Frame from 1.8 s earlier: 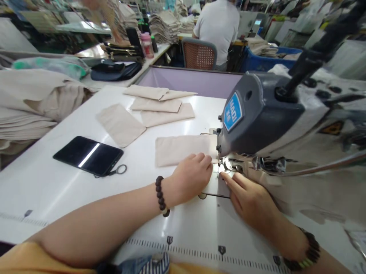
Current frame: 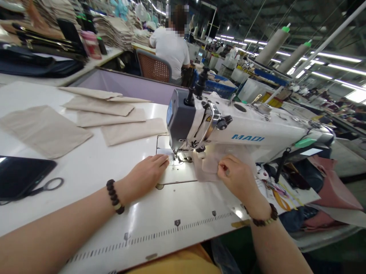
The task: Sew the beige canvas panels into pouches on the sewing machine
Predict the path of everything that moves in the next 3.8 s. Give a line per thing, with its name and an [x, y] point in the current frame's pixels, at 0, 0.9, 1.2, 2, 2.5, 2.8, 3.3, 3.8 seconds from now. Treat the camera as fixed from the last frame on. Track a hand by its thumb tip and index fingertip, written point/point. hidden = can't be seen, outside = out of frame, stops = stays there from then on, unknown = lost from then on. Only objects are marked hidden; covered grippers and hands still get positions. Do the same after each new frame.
beige canvas pouch panel: [220, 162] [198, 224] [160, 213] [153, 200] [149, 203] [148, 206] stops
left hand: [161, 168]/[170, 164] [181, 222]/[189, 230] [116, 217]/[137, 212] [106, 210]/[117, 187] [104, 213]/[117, 196] [103, 216]/[115, 200] stops
right hand: [224, 166]/[221, 171] [223, 247]/[208, 245] [213, 248]/[189, 223] [182, 204]/[177, 188] [179, 198]/[175, 196] [177, 198]/[175, 199] [180, 207]/[179, 203] [177, 206]/[176, 206]

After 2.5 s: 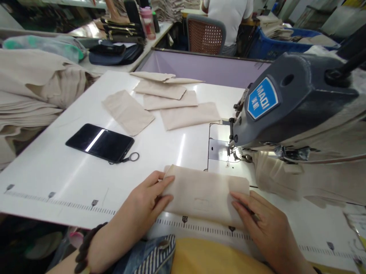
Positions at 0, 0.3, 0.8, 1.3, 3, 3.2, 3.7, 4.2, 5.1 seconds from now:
beige canvas pouch panel: [205, 196] [203, 198] [206, 199] [205, 199] [199, 195] [202, 197] [202, 196] [196, 196] [221, 159]
right hand: [239, 203]/[230, 197] [238, 204]/[230, 200] [238, 212]/[234, 204] [237, 212]/[231, 207] [237, 202]/[227, 189] [225, 205]/[213, 196] [204, 213]/[202, 186] [202, 214]/[200, 185] [238, 186]/[223, 180]

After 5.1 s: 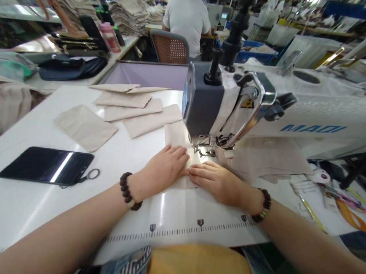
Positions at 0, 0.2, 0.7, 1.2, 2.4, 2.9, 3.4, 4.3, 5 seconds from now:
beige canvas pouch panel: [186, 160] [187, 153] [187, 150] [187, 150] [187, 146] [186, 147] [183, 138] [182, 134] [159, 173]
left hand: [190, 171]/[187, 164] [186, 166]/[188, 159] [186, 160]/[189, 155] [192, 163]/[192, 152] [191, 159]/[191, 152] [191, 172]/[194, 175] [194, 159]/[193, 162] [192, 158]/[195, 152] [193, 184]/[197, 188]
right hand: [201, 182]/[189, 179] [204, 175]/[197, 173] [204, 172]/[196, 170] [204, 171]/[199, 171] [204, 170]/[197, 166] [204, 175]/[198, 175] [204, 167]/[196, 164] [205, 167]/[199, 169] [207, 181]/[204, 185]

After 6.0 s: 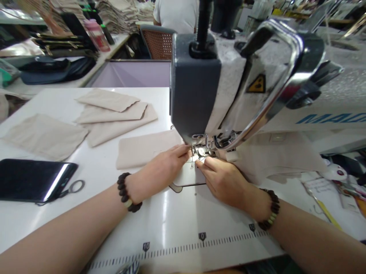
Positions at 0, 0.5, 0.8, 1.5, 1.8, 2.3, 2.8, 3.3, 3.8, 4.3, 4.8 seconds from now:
beige canvas pouch panel: [152, 149] [151, 147] [149, 145] [142, 181] [174, 181] [183, 153] [181, 150] [181, 147] [180, 147] [177, 137] [175, 136]
left hand: [184, 157]/[194, 161] [186, 160]/[195, 156] [168, 157]/[178, 150] [114, 159]/[125, 126] [179, 193]/[185, 183] [189, 168]/[192, 157] [187, 165]/[188, 160] [187, 162]/[189, 159] [186, 175]/[193, 177] [191, 160]/[193, 164] [192, 159]/[193, 159]
right hand: [204, 172]/[197, 168] [205, 171]/[197, 168] [205, 172]/[196, 170] [206, 174]/[197, 170] [206, 174]/[198, 173] [205, 177]/[198, 176] [204, 174]/[196, 170] [204, 173]/[195, 168] [203, 179]/[196, 178] [203, 169]/[194, 164] [203, 170]/[194, 163]

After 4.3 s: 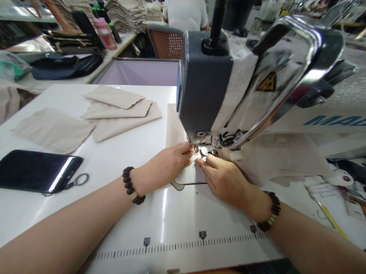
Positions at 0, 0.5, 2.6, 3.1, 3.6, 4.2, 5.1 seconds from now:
beige canvas pouch: [126, 125] [126, 125] [126, 125] [126, 125] [126, 125] [126, 125] [135, 78]
beige canvas pouch panel: [180, 135] [179, 135] [156, 154] [154, 145] [154, 146] [137, 141] [152, 87]
beige canvas pouch: [53, 131] [53, 131] [53, 131] [53, 131] [53, 131] [53, 131] [98, 84]
beige canvas pouch: [117, 110] [117, 110] [117, 110] [117, 110] [117, 110] [117, 110] [135, 78]
beige canvas pouch: [114, 97] [114, 97] [114, 97] [114, 97] [114, 97] [114, 97] [133, 74]

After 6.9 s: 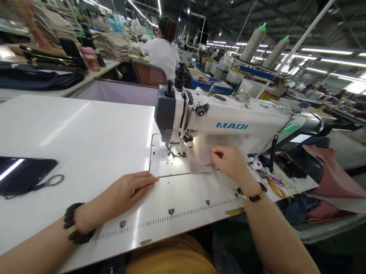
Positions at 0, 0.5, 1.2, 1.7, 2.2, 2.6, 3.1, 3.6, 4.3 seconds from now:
beige canvas panel: [214, 155] [215, 154] [219, 172] [179, 217] [143, 190] [142, 186] [141, 190] [145, 187] [145, 187]
left hand: [153, 183]/[160, 183] [153, 185]/[160, 183] [164, 184]/[176, 168] [155, 212]/[171, 219] unknown
right hand: [213, 155]/[211, 160] [218, 156]/[217, 161] [226, 189]/[226, 196] [210, 251]/[194, 218] [179, 192]/[175, 185] [175, 186]/[168, 181] [171, 184]/[168, 179] [169, 182]/[170, 180] [168, 182]/[170, 181]

